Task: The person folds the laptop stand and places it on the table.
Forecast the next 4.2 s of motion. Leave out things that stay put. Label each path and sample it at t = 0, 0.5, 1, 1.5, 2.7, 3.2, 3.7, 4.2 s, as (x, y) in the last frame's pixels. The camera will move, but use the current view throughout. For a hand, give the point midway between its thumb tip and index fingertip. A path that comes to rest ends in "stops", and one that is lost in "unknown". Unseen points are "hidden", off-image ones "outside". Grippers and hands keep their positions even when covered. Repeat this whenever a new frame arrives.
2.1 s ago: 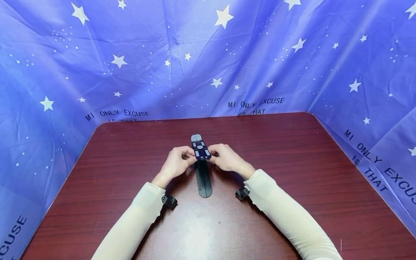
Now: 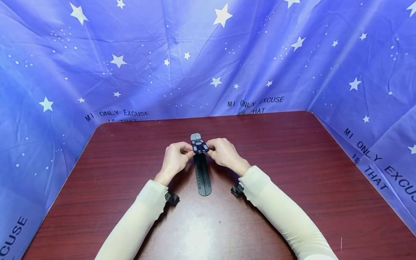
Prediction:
left hand: (196, 152) (194, 148) (196, 147) (195, 149) (196, 158) (196, 162) stops
right hand: (209, 152) (208, 148) (210, 147) (209, 147) (207, 157) (207, 160) (208, 164) (208, 165)

